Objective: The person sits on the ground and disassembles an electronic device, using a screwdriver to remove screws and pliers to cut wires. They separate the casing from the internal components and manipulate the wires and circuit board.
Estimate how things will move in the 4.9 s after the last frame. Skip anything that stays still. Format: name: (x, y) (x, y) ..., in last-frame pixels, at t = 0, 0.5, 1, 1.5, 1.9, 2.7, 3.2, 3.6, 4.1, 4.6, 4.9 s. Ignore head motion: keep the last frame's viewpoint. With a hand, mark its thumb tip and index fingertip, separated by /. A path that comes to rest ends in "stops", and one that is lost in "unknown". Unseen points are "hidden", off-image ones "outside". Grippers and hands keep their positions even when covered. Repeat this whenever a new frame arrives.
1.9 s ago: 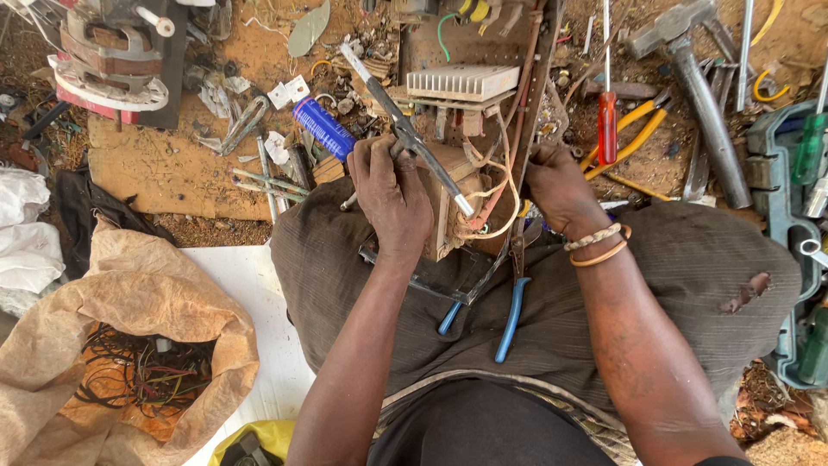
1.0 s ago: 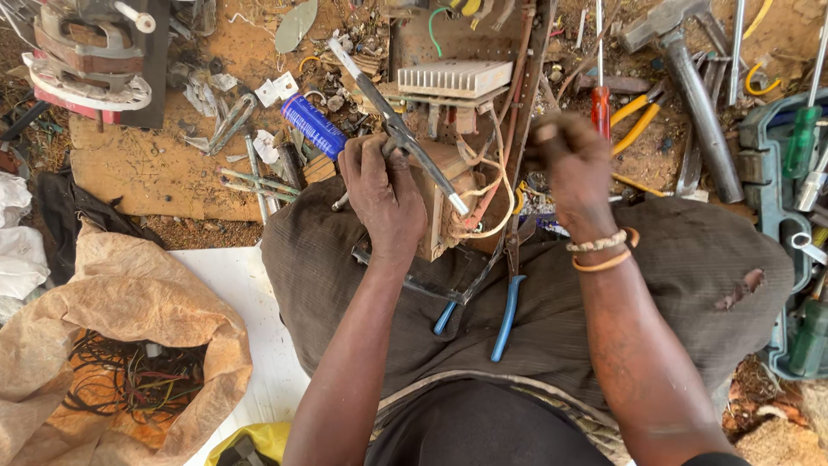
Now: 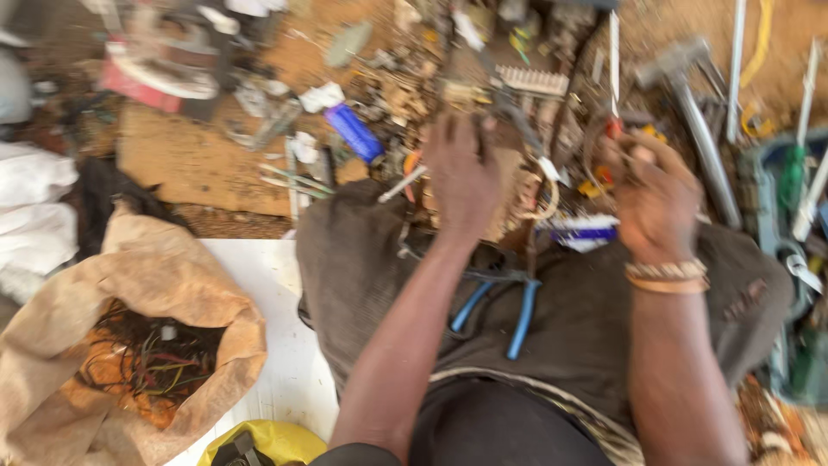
open black metal device chassis with transformer and heat sink: (502, 129) (464, 131) (480, 143) (486, 153) (511, 145) (507, 136) (536, 146) (546, 139) (531, 134) (514, 105) (483, 90)
black and silver T-handle socket wrench: (481, 132) (447, 147) (448, 141) (665, 298) outside (756, 112) stops
left hand: (488, 134)/(481, 121) (523, 101)/(502, 71) (528, 83)/(495, 64) outside (508, 201)/(463, 152) (495, 231)/(458, 154) (451, 243)/(468, 157) (474, 243)/(456, 190) (473, 247)/(464, 205) (469, 227)/(467, 223) (371, 190)/(400, 214)

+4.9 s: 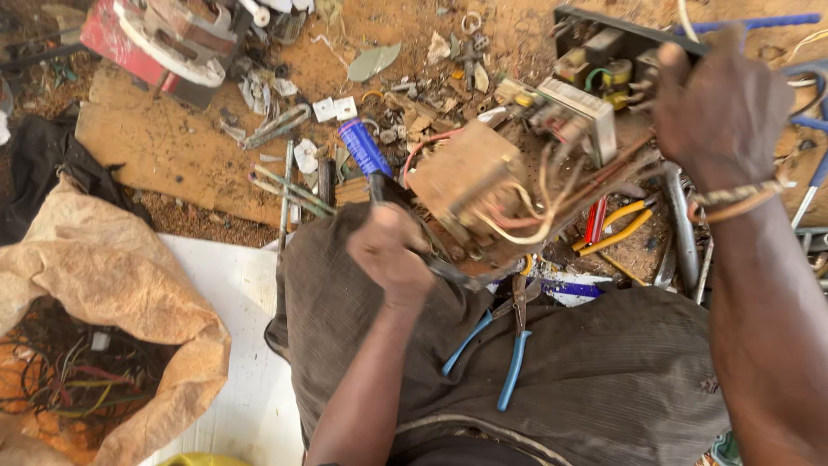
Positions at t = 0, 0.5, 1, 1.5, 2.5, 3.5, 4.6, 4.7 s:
open black metal device chassis with transformer and heat sink: (537, 149) (477, 87) (474, 84) (477, 71) (467, 85) (466, 79) (453, 84) (451, 83)
left hand: (390, 220)/(410, 247) (321, 67)/(339, 88) (333, 69)/(343, 101) (356, 67)/(348, 48) (300, 105)/(315, 118) (482, 68)/(431, 49) (507, 72)/(448, 40) (507, 71)/(443, 41)
right hand: (672, 58)/(711, 67) outside outside outside (648, 53)/outside (622, 156)/(620, 153) (598, 243)/(617, 219) (609, 237)/(624, 212)

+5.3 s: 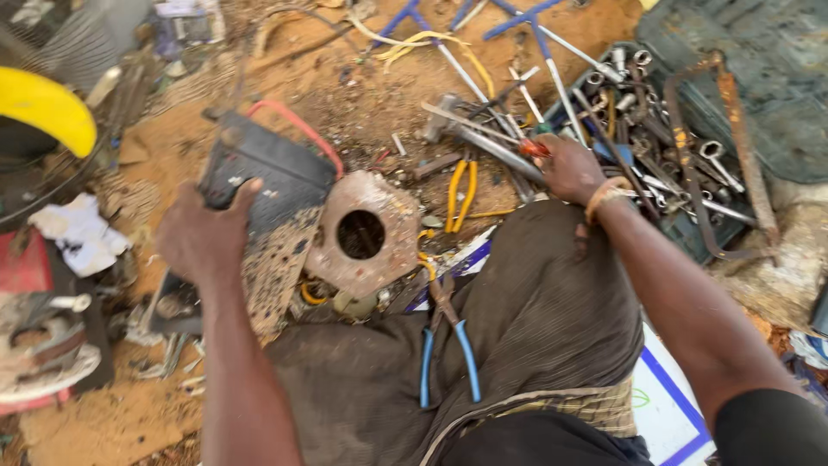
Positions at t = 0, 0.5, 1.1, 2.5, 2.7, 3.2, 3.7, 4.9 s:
open black metal device chassis with transformer and heat sink: (246, 227) (239, 229) (259, 216) (257, 226) (257, 227) (260, 223) (263, 219) (271, 213)
red-handled screwdriver: (517, 144) (599, 104) (573, 116) stops
green-handled screwdriver: (541, 124) (541, 124) (464, 177) (357, 172) (356, 170) (359, 168) (347, 156) (340, 147)
left hand: (260, 193)/(205, 213) (250, 197)/(192, 215) (285, 176)/(223, 175) (286, 160)/(227, 162) (283, 153)/(226, 161) (288, 156)/(223, 157) (290, 153)/(236, 157) (291, 157)/(247, 160)
right hand: (546, 155)/(538, 139) (558, 141)/(573, 121) (486, 200)/(471, 169) (356, 187)/(364, 164) (358, 185)/(365, 161) (358, 181)/(376, 169) (348, 176)/(343, 157) (333, 160)/(333, 138)

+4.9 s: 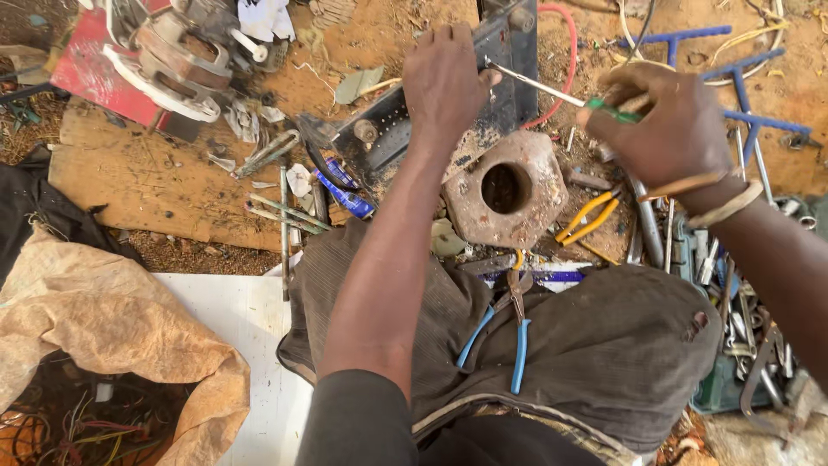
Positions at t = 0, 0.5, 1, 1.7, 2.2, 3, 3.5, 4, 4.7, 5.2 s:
green-handled screwdriver: (589, 105) (584, 105) (578, 116) (578, 103) (578, 108) (573, 169) (563, 155) stops
left hand: (494, 78)/(459, 49) (472, 69)/(472, 53) (474, 58)/(467, 54) (474, 86)/(462, 41) (478, 83)/(490, 67) (469, 60)/(472, 60) (480, 66)/(478, 63) (475, 61)/(481, 58) stops
right hand: (589, 111)/(597, 93) (588, 109)/(614, 95) (587, 125)/(611, 122) (600, 123)/(629, 113) (601, 129)/(621, 115) (598, 189)/(604, 186) (589, 168)/(595, 169) stops

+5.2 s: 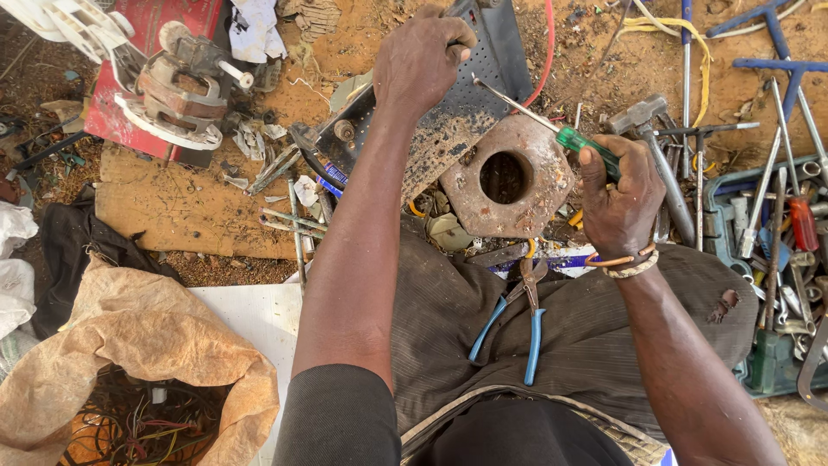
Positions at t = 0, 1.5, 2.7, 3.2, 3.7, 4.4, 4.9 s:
green-handled screwdriver: (561, 135) (561, 116) (567, 101) (569, 87) (571, 94) (569, 100) (571, 120)
left hand: (464, 47)/(469, 45) (458, 50)/(468, 49) (462, 47)/(465, 40) (465, 49)/(469, 43) (464, 48)/(462, 44) (457, 49)/(466, 46) (483, 100)/(466, 22)
right hand: (582, 152)/(597, 147) (583, 131)/(597, 120) (576, 107)/(578, 105) (575, 81)/(620, 75) (596, 101)/(622, 98) (593, 103)/(618, 106) (594, 129)/(617, 131)

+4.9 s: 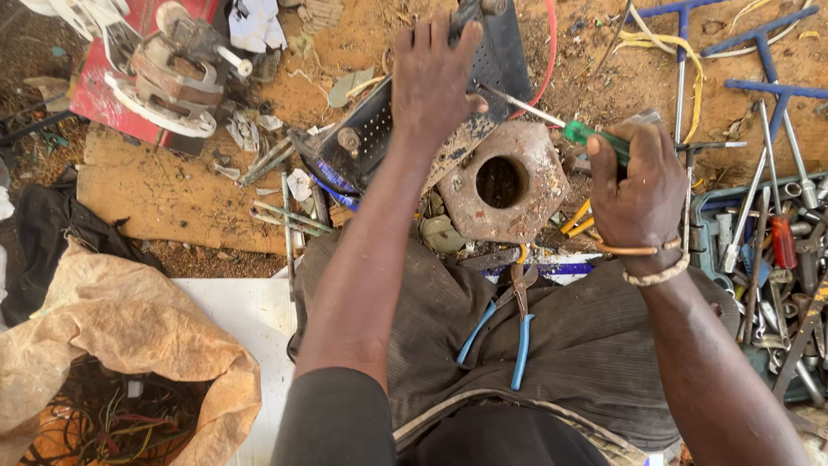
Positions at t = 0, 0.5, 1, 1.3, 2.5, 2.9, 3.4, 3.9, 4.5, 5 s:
green-handled screwdriver: (569, 128) (569, 132) (568, 126) (570, 117) (560, 122) (557, 116) (562, 123) (552, 118) (562, 115) (572, 110)
left hand: (482, 103)/(469, 25) (491, 103)/(468, 30) (490, 98)/(469, 28) (487, 97)/(470, 30) (475, 88)/(467, 19) (482, 95)/(467, 26) (467, 88)/(468, 10) (468, 93)/(466, 15) (458, 76)/(447, 15) (455, 74)/(451, 13)
right hand: (591, 138)/(614, 141) (591, 146)/(613, 143) (589, 137)/(612, 139) (600, 141)/(608, 122) (570, 139)/(564, 119) (591, 127)/(610, 127) (582, 134)/(604, 136) (575, 135)/(591, 134) (583, 126)/(599, 127) (593, 120)/(611, 122)

